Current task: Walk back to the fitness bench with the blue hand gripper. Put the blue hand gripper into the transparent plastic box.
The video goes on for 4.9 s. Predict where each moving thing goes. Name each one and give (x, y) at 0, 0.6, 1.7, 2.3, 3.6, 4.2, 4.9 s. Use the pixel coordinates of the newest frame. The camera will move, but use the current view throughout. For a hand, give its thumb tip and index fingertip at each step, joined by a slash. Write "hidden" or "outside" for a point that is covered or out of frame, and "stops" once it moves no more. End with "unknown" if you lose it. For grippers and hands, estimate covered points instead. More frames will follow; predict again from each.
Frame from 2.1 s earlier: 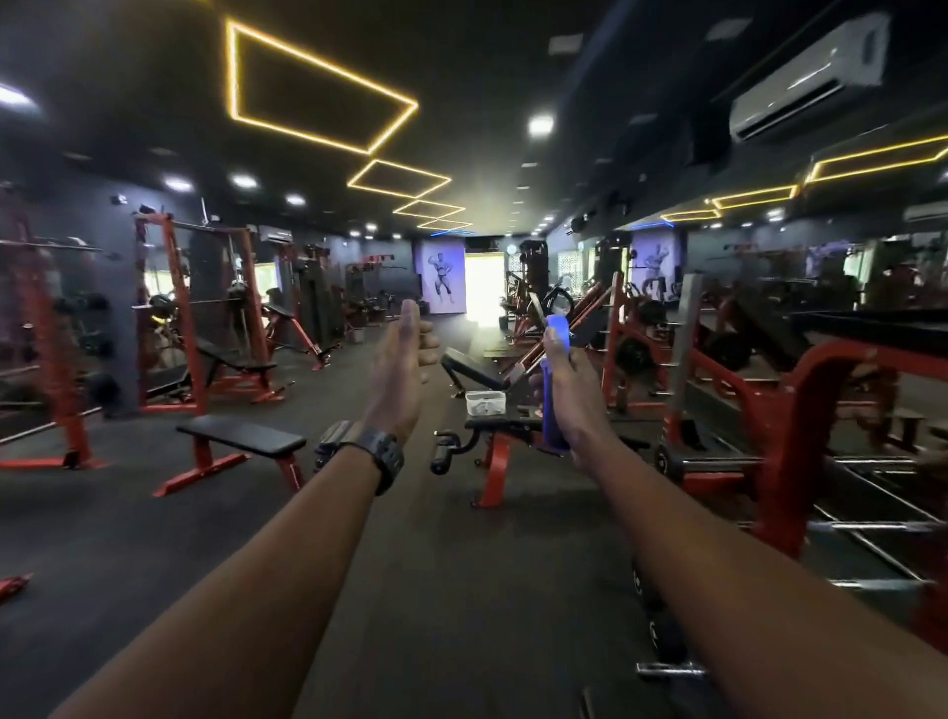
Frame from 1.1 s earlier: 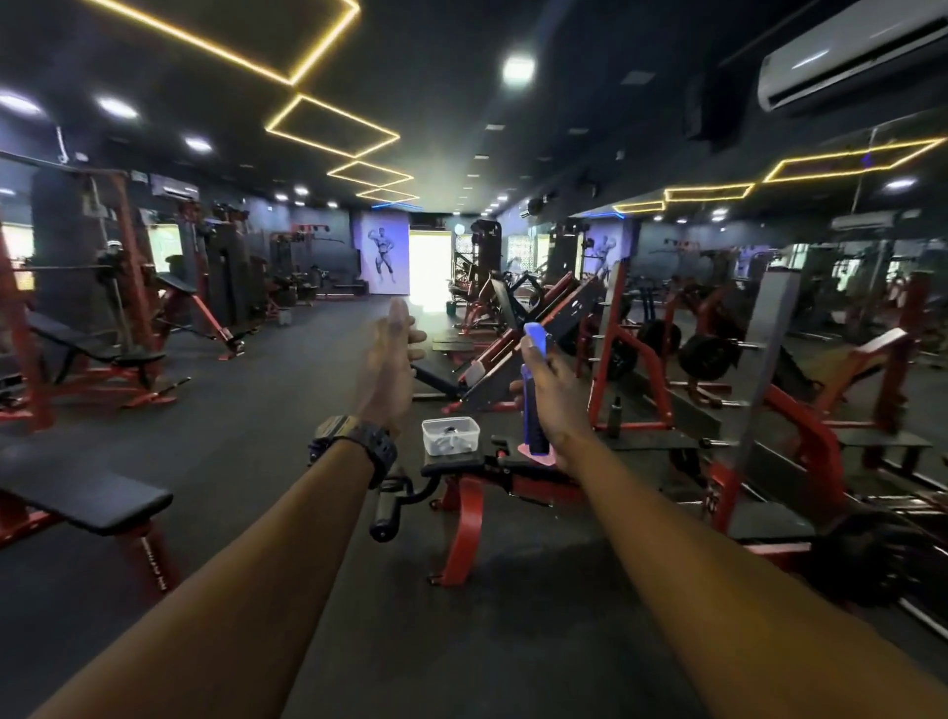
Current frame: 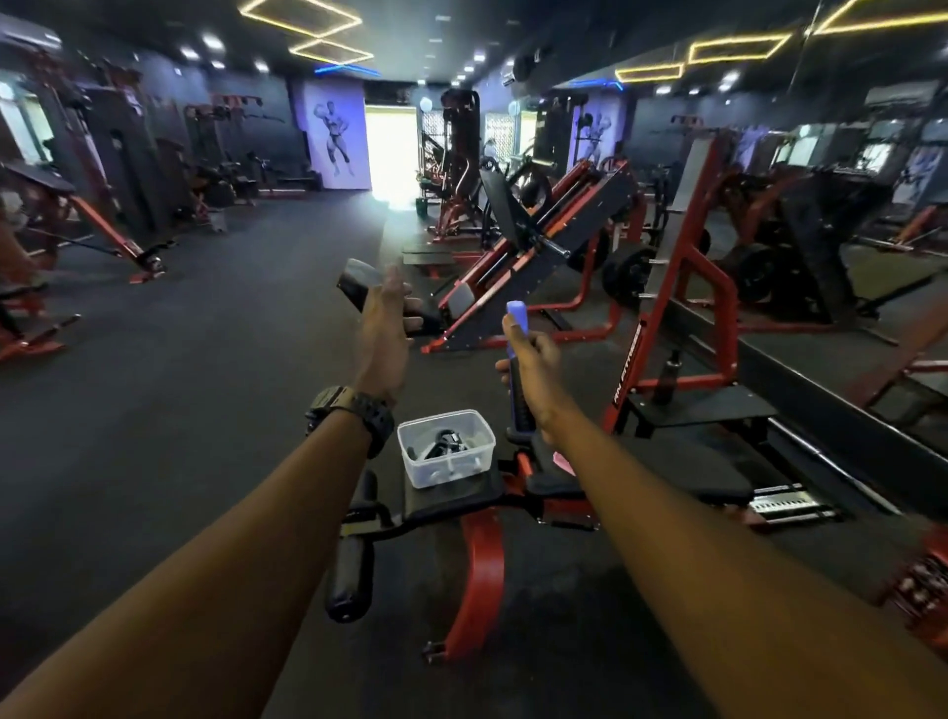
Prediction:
blue hand gripper: (518, 360) (482, 335) (455, 401) (450, 434) (422, 429) (413, 420) (400, 424)
black and grey hand gripper: (444, 445) (444, 445) (444, 445) (444, 445) (459, 437) (452, 421) (436, 435)
left hand: (389, 270)/(419, 293) (421, 289)/(435, 304) (414, 359)/(423, 374) (433, 413)/(428, 415) (413, 433)/(412, 437) (404, 425)/(404, 428) (389, 433)/(390, 436)
right hand: (502, 318)/(502, 345) (469, 313)/(471, 332) (443, 387)/(450, 401) (434, 421)/(454, 436) (444, 444)/(459, 429) (454, 442)/(457, 422) (423, 434)/(452, 431)

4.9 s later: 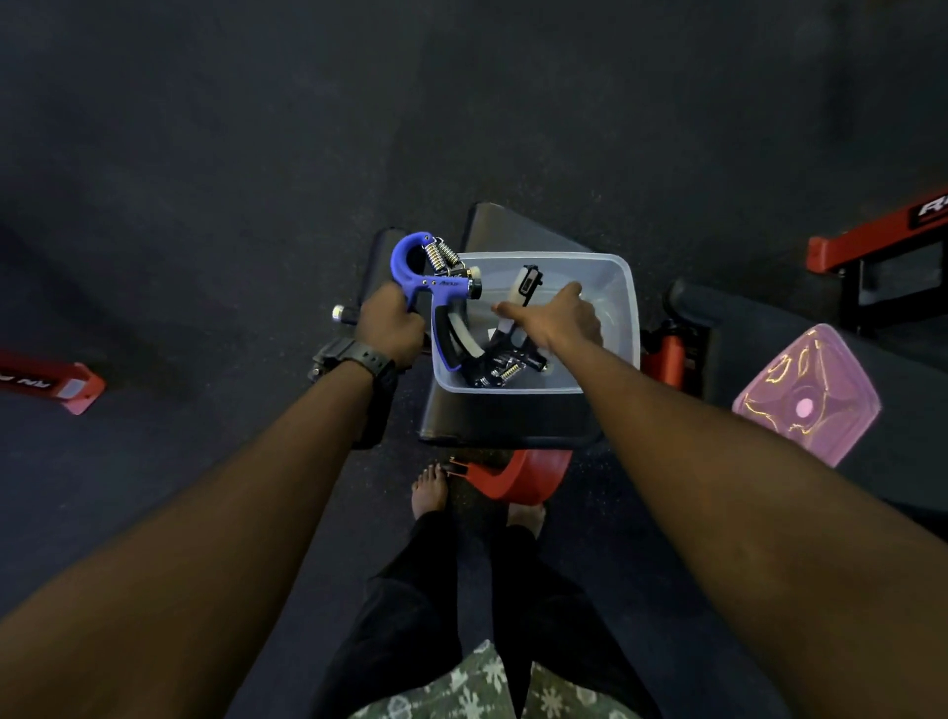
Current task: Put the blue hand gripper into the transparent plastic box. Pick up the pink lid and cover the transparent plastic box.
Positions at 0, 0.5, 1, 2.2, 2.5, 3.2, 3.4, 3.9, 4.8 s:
blue hand gripper: (436, 293) (424, 297) (439, 300) (569, 315) (564, 320) (571, 328) stops
black and grey hand gripper: (515, 329) (480, 355) (486, 349) stops
left hand: (404, 315)/(408, 315) (392, 317)/(394, 310) (414, 316)/(414, 312) (560, 332)/(561, 340) (564, 334)/(549, 333) (548, 232)/(546, 265) (541, 195)/(548, 240) (492, 238)/(526, 271) (945, 348)/(926, 405)
right hand: (489, 305)/(559, 294) (459, 335)/(506, 297) (489, 326)/(524, 301) (576, 312)/(586, 288) (579, 310)/(582, 294) (608, 241)/(594, 281) (651, 220)/(604, 279) (701, 280)/(637, 306) outside/(937, 443)

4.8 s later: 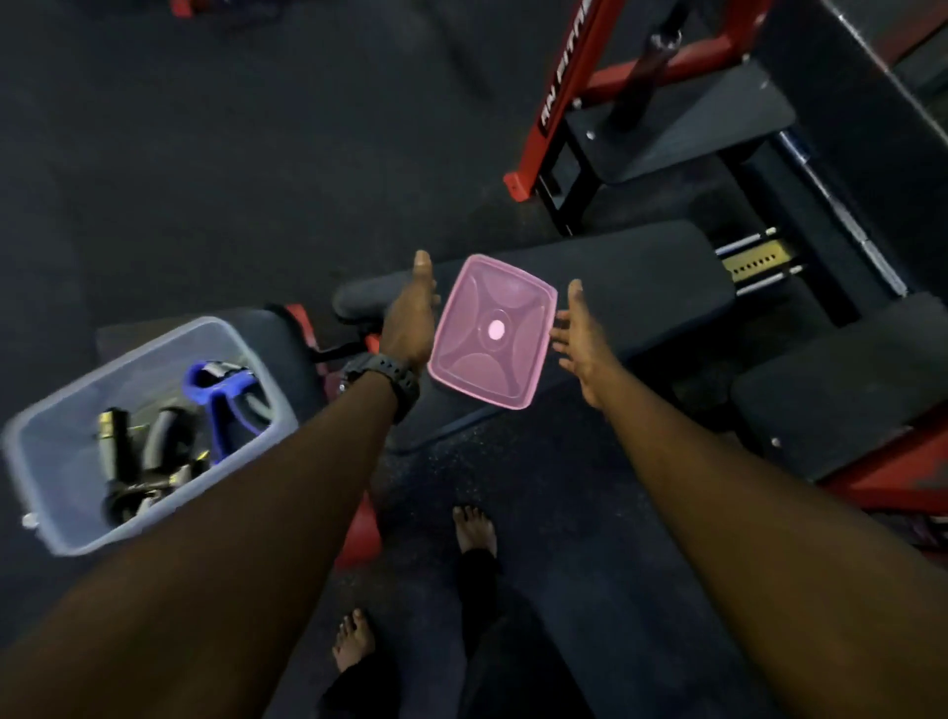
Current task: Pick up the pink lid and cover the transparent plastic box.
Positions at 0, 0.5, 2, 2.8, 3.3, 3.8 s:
pink plastic lid: (493, 331) (498, 329) (34, 462) (171, 418) (165, 419) (174, 417)
left hand: (431, 253)/(474, 298) (458, 272)/(455, 299) outside (28, 438)/(23, 430) (71, 431)/(14, 411) (107, 431)/(37, 407)
right hand: (574, 283)/(538, 311) (544, 308)/(533, 335) (94, 418)/(170, 339) (218, 396)/(243, 345) (178, 410)/(196, 341) (180, 428)/(210, 354)

